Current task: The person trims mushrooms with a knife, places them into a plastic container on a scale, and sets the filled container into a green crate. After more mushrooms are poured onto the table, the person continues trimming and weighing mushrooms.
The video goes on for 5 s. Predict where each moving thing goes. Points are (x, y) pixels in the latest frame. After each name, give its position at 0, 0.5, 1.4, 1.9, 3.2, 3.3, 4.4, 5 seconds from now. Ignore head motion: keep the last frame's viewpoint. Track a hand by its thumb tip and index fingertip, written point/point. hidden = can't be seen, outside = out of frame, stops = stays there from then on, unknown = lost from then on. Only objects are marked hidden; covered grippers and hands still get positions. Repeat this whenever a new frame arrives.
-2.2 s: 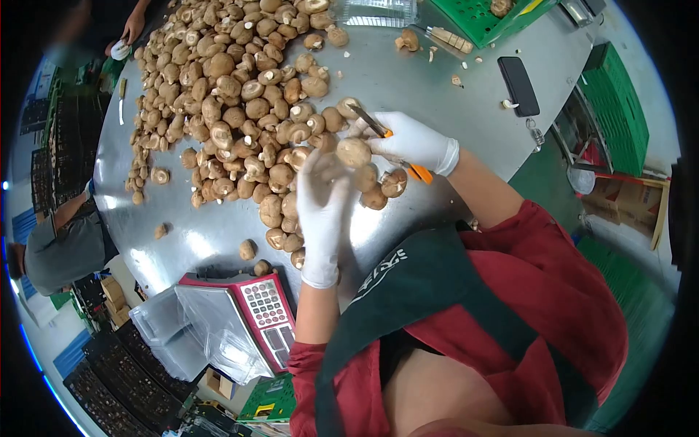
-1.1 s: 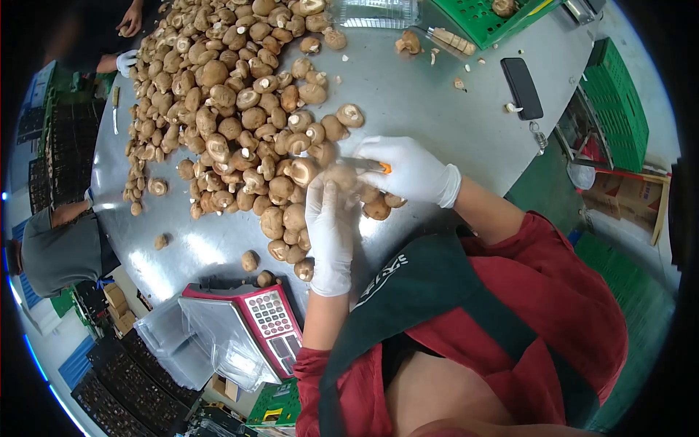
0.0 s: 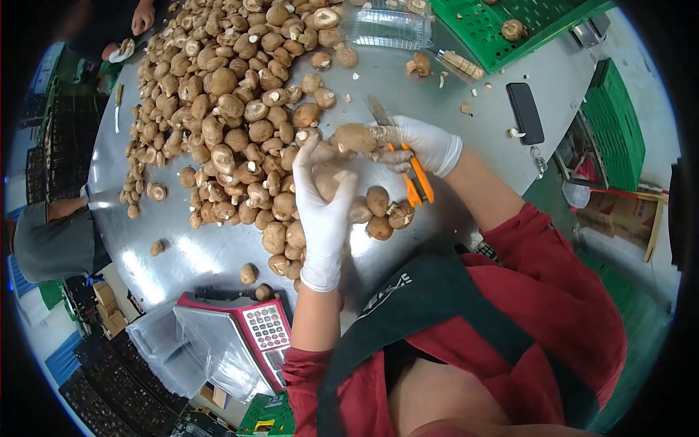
orange utility knife: (404, 156) (412, 134) (389, 110) (372, 120) (422, 216) (424, 214) (380, 240) (428, 207)
tan shiitake mushroom: (355, 139) (347, 231) (331, 220) (330, 233) hidden hidden hidden hidden
white-gilled mushroom: hidden hidden (373, 141) (354, 141) (376, 106) stops
round brown mushroom: hidden hidden hidden hidden hidden hidden (346, 249) (331, 305)
left hand: (356, 173)/(327, 141) (355, 240)/(344, 217) (342, 237)/(329, 208) (334, 242)/(332, 229) (327, 236)/(323, 220) (329, 235)/(322, 219) (355, 267)/(327, 257) (223, 377)/(212, 372)
right hand: (370, 129)/(365, 147) (348, 151)/(335, 134) (368, 119)/(366, 112) (357, 131)/(346, 115) (360, 227)/(328, 191) (360, 227)/(329, 189) (347, 254)/(332, 240) (394, 195)/(383, 189)

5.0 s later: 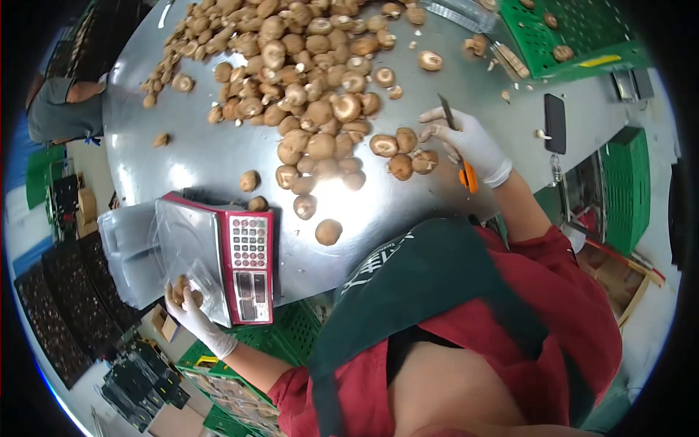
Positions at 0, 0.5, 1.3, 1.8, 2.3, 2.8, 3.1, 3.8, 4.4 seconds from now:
orange utility knife: (460, 151) (442, 142) (415, 132) (399, 159) (430, 144) (402, 114) (419, 108) (451, 121) (401, 126)
round shiitake mushroom: (321, 146) (324, 144) (279, 174) (327, 178) (335, 193) (310, 195) (305, 199) hidden hidden
white-stemmed mushroom: hidden hidden hidden (349, 145) (343, 170) (318, 172) (312, 178) (306, 183) (316, 183)
brown shiitake mushroom: hidden hidden hidden hidden hidden hidden hidden (375, 115) (359, 128)
left hand: (183, 288)/(172, 281) (335, 155)/(316, 132) (257, 180)/(278, 162) (353, 175)/(336, 142) (362, 188)/(342, 158) (330, 190)/(312, 166) (323, 191)/(307, 168) (313, 197)/(300, 171) (325, 198)/(307, 166)
right hand: (433, 128)/(422, 123) (425, 142)/(424, 117) (351, 150)/(340, 137) (358, 138)/(379, 158) (367, 178)/(357, 164) (370, 118)/(358, 103) (356, 118)/(349, 105) (383, 124)/(375, 106) (366, 138)/(353, 105)

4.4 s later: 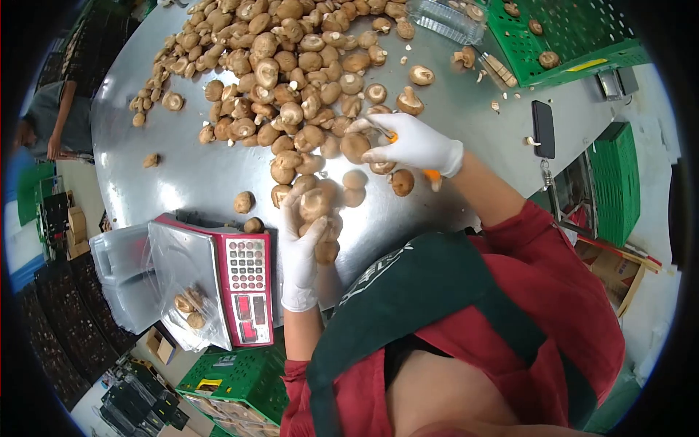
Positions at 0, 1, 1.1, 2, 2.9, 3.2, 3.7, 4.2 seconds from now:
orange utility knife: (398, 143) (387, 184) (412, 180) (433, 151) (464, 179) (423, 209) (425, 176) (366, 148)
white-stemmed mushroom: (316, 203) (333, 216) (302, 232) (186, 313) hidden hidden hidden hidden
brown shiitake mushroom: (355, 146) (351, 203) (378, 194) (404, 181) (404, 181) (404, 181) hidden hidden
brown shiitake mushroom: hidden hidden hidden (364, 117) (424, 158) (388, 220) (292, 272) (286, 216)
left hand: (326, 219)/(305, 187) (360, 219)/(341, 191) (328, 236)/(305, 211) (182, 318)/(162, 320) (366, 223)/(361, 212) (396, 231)/(391, 205) (306, 267)/(297, 263) (303, 211)/(285, 198)
right hand: (364, 157)/(349, 124) (357, 193)/(354, 183) (384, 192)/(378, 181) (372, 124)/(361, 94) (435, 155)/(429, 169) (400, 222)/(393, 209) (363, 194)/(350, 183) (305, 168)/(283, 156)

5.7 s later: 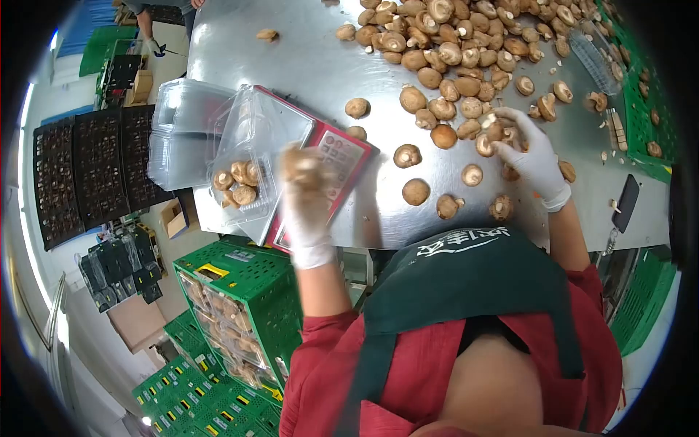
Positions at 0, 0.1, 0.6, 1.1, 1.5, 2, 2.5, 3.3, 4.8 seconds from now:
orange utility knife: hidden hidden (534, 151) (549, 192) (526, 224) (543, 209) (577, 178) (581, 180) (449, 209)
brown shiitake mushroom: (300, 166) (239, 178) hidden hidden hidden hidden hidden hidden hidden
round brown mushroom: (415, 191) (415, 191) (415, 191) (412, 192) (407, 201) (437, 232) stops
short-stemmed mushroom: (407, 155) (407, 155) (407, 155) (407, 155) (407, 155) (407, 155) (397, 167) (412, 197) (401, 214)
left hand: (289, 183)/(291, 143) (238, 184)/(221, 164) (313, 176)/(288, 153) (397, 199)/(417, 180) (392, 214)/(416, 193) (413, 193)/(408, 173) (384, 164)/(402, 154) (430, 216)/(411, 178) (422, 247)/(396, 188)
right hand: (492, 145)/(493, 113) (508, 142)/(512, 111) (524, 152)/(526, 122) (535, 166)/(531, 144) (509, 214)/(495, 202) (525, 193)/(518, 180) (571, 167)/(565, 143) (579, 166)/(571, 141) (422, 233)/(411, 188)

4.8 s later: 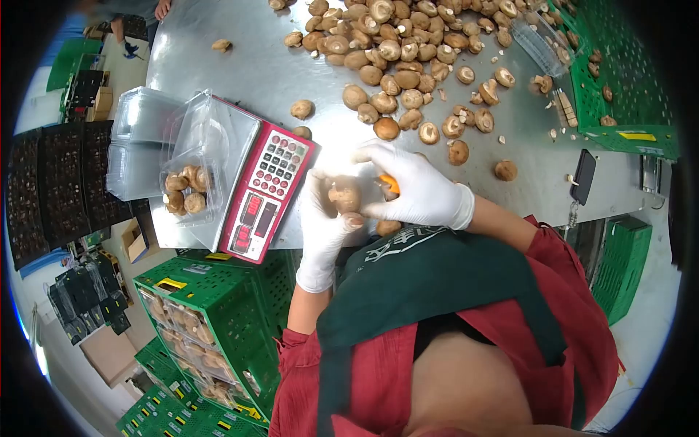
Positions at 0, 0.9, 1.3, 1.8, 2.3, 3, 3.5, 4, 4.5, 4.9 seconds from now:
orange utility knife: (390, 184) (438, 162) (496, 150) (495, 143) (531, 144) (519, 145) (507, 129) (537, 181) (551, 285) (538, 132)
round brown mushroom: (389, 227) (389, 227) (389, 227) (389, 227) (389, 227) (389, 227) (406, 175) hidden hidden hidden
short-stemmed mushroom: (344, 197) (367, 172) (202, 183) (192, 198) (203, 201) hidden hidden hidden hidden hidden
bunch of mushrooms: hidden hidden (442, 149) (442, 149) (442, 149) (442, 149) (436, 141) (466, 170) (512, 261) hidden
left hand: (365, 220)/(337, 172) (359, 176)/(353, 148) (206, 179)/(199, 168) (203, 209)/(182, 188) (197, 214)/(191, 185) (374, 221)/(374, 164) (438, 184)/(408, 126) (479, 201)/(481, 158) (517, 274)/(540, 258) (376, 67)/(378, 42)
right hand: (365, 210)/(350, 166) (404, 176)/(393, 143) (475, 144)/(467, 119) (476, 132)/(468, 112) (514, 132)/(507, 114) (501, 122)/(484, 109) (474, 104)/(456, 99) (509, 166)/(495, 158) (550, 272)/(542, 264) (524, 132)/(518, 110)

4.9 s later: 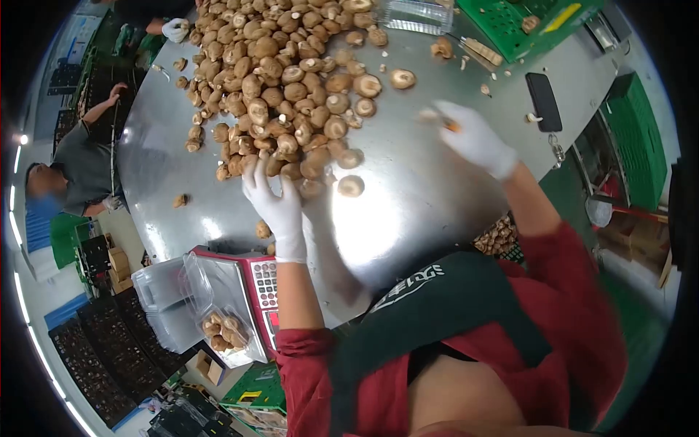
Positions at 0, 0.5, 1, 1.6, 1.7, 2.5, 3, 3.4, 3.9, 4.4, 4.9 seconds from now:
orange utility knife: (451, 126) (373, 104) (431, 125) (447, 112) (449, 113) (463, 116) (460, 113) (475, 115) (456, 110) stops
handful of mushrooms: (295, 147) (297, 144) (328, 168) (342, 178) stops
light brown mushroom: hidden hidden hidden hidden hidden (278, 103) (282, 151) (286, 209) (295, 201) (322, 160) (306, 203)
large brown mushroom: hidden hidden hidden hidden hidden (342, 151) (342, 151) (342, 151) (342, 151) (343, 150) (305, 176)
flat brown mushroom: hidden hidden hidden hidden hidden hidden hidden hidden (305, 117) (373, 108) (344, 160)
left hand: (281, 175)/(265, 156) (323, 168)/(301, 144) (362, 217)/(354, 184) (246, 103)/(237, 94) (252, 92)/(240, 75) (267, 108)/(269, 90) (258, 152)/(285, 146) (290, 212)/(284, 197) (295, 200)/(303, 202) (337, 158)/(323, 132) (278, 182)/(304, 169)
right hand: (443, 128)/(423, 112) (321, 127)/(296, 121) (381, 140)/(354, 131) (403, 126)/(377, 115) (424, 110)/(399, 96) (437, 105)/(432, 92) (438, 107)/(432, 93) (398, 104)/(394, 85) (307, 116)/(304, 113) (384, 87)/(358, 106) (365, 165)/(350, 157)

